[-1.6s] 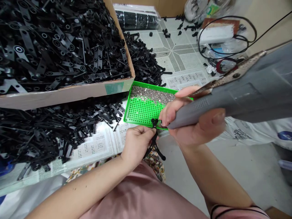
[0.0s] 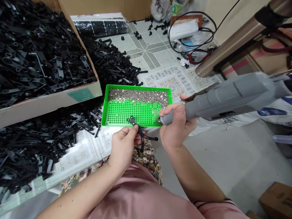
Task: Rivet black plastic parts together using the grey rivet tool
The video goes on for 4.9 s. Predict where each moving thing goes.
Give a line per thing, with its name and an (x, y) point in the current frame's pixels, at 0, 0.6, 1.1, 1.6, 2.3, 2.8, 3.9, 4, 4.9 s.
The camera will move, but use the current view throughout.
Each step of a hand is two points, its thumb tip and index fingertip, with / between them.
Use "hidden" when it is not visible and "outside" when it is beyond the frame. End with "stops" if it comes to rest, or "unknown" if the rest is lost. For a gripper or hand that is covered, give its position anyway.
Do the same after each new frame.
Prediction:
grey rivet tool: (228, 99) (212, 101) (206, 97) (211, 106) (221, 94) (209, 92) (220, 94) (221, 94) (222, 88)
black plastic linkage assembly: (140, 132) (140, 133) (140, 132) (139, 132) (138, 131) (138, 130) (138, 133) (138, 129) (138, 126)
left hand: (140, 125)/(141, 133) (138, 125)/(139, 136) (137, 125)/(140, 136) (137, 125)/(138, 137) (139, 130)/(140, 135) (137, 129)/(138, 138) (137, 128)/(138, 138) (138, 128)/(139, 137) (141, 132)/(139, 134)
right hand: (181, 105)/(183, 99) (205, 105)/(174, 93) (180, 107)/(164, 96) (163, 126)/(149, 106) (180, 105)/(173, 98) (193, 91)/(172, 87) unknown

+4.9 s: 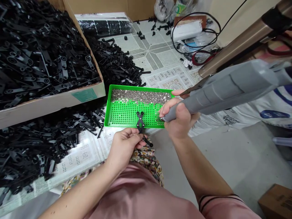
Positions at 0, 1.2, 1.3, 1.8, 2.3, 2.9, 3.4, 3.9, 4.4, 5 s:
grey rivet tool: (228, 91) (217, 105) (217, 106) (215, 113) (213, 115) (197, 124) (185, 111) (173, 99) stops
green perforated tray of rivets: (139, 106) (139, 106) (139, 106) (139, 106) (139, 106) (139, 106) (139, 106) (138, 118) (150, 112) (152, 112)
black plastic linkage assembly: (141, 128) (140, 127) (140, 127) (141, 127) (140, 127) (138, 130) (74, 168) hidden hidden hidden
left hand: (145, 134)/(142, 136) (142, 132)/(142, 139) (142, 132)/(142, 138) (142, 132)/(142, 139) (141, 133)/(142, 139) (140, 134)/(138, 141) (77, 179)/(81, 170) outside (110, 110)/(118, 103) (120, 94)/(130, 89)
right hand: (179, 102)/(174, 95) (184, 114)/(165, 100) (179, 115)/(163, 101) (178, 123)/(158, 102) (172, 128)/(157, 104) (184, 140)/(169, 105) unknown

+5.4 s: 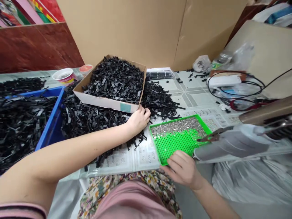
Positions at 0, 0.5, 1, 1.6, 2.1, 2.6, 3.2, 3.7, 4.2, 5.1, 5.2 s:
green perforated tray of rivets: (180, 139) (171, 137) (163, 139) (161, 142) (143, 146) (126, 150) stops
cardboard box of black parts: (114, 83) (110, 88) (110, 88) (110, 88) (110, 88) (110, 88) (107, 97) (106, 95) stops
black plastic linkage assembly: hidden hidden hidden hidden hidden hidden hidden (71, 190) (84, 161) (99, 161) (102, 164)
left hand: (147, 120)/(148, 117) (133, 134)/(135, 128) (123, 156)/(121, 136) (135, 153)/(132, 132) (132, 155)/(130, 134) (48, 154)/(59, 140) (7, 135)/(11, 132) (66, 198)/(75, 191) (86, 163)/(89, 159) (96, 154)/(95, 167) (101, 155)/(102, 167)
right hand: (164, 165)/(168, 165) (141, 151)/(145, 146) (128, 122)/(130, 116) (137, 126)/(136, 120) (139, 153)/(137, 152) unknown

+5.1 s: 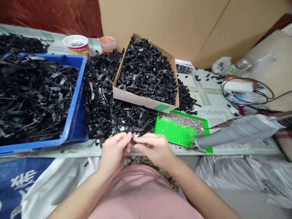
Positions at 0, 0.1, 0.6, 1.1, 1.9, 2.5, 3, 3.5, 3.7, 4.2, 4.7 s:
black plastic linkage assembly: (133, 140) (136, 143) (140, 145) (139, 147) (140, 142) (142, 140) (140, 141) (144, 139) (145, 140) (147, 150) (155, 152)
thin black plastic link: hidden hidden hidden (148, 126) (163, 121) stops
left hand: (131, 133)/(130, 145) (134, 135)/(135, 145) (142, 136)/(142, 143) (142, 140)/(138, 150) (142, 136)/(142, 133) (145, 134)/(142, 132) (143, 135)/(141, 132) (145, 138)/(144, 132) (148, 140)/(146, 134) (151, 148)/(149, 142) (162, 147)/(160, 149)
right hand: (139, 142)/(136, 137) (152, 126)/(150, 120) (150, 120)/(146, 110) (141, 130)/(140, 126) (166, 100)/(163, 101) (162, 90)/(157, 89) (158, 87)/(153, 88) (154, 132)/(146, 122) (149, 135)/(146, 126) (147, 140)/(145, 130) (185, 169)/(182, 153)

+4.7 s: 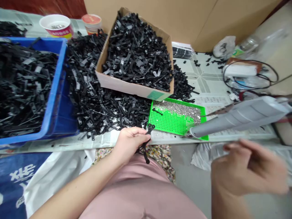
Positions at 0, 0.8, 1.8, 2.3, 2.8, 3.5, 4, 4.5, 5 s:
grey rivet tool: (242, 117) (271, 113) (274, 120) (267, 122) (276, 122) (268, 105) (279, 113) (274, 117) (271, 121)
black plastic linkage assembly: (146, 141) (183, 142) (186, 142) (186, 142) (186, 140) (189, 137) stops
left hand: (153, 136)/(151, 138) (186, 135)/(184, 139) (188, 135)/(188, 143) (187, 134)/(186, 143) (188, 133)/(187, 140) (190, 131)/(186, 138) (189, 131)/(188, 138) stops
right hand: (175, 156)/(173, 141) (232, 114)/(222, 108) (260, 116)/(236, 109) (251, 121)/(236, 112) (251, 123)/(236, 111) (224, 110)/(220, 103) (260, 112)/(241, 108) (251, 117)/(236, 112) (252, 119)/(238, 113)

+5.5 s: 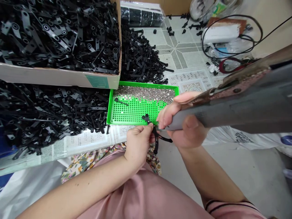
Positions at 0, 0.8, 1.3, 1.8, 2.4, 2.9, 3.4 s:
grey rivet tool: (237, 111) (238, 68) (242, 90) (225, 96) (226, 118) (251, 95) (249, 111)
black plastic linkage assembly: (154, 130) (152, 132) (153, 130) (153, 131) (154, 132) (153, 126) (154, 124)
left hand: (153, 124)/(153, 135) (153, 129)/(154, 135) (153, 127)/(153, 139) (152, 127)/(152, 140) (152, 127)/(152, 139) (156, 132)/(153, 133) (156, 130)/(155, 134)
right hand: (188, 121)/(179, 108) (190, 84)/(185, 78) (232, 87)/(208, 80) (205, 100)/(188, 90) (192, 123)/(180, 101) (199, 104)/(193, 93) (205, 108)/(197, 107)

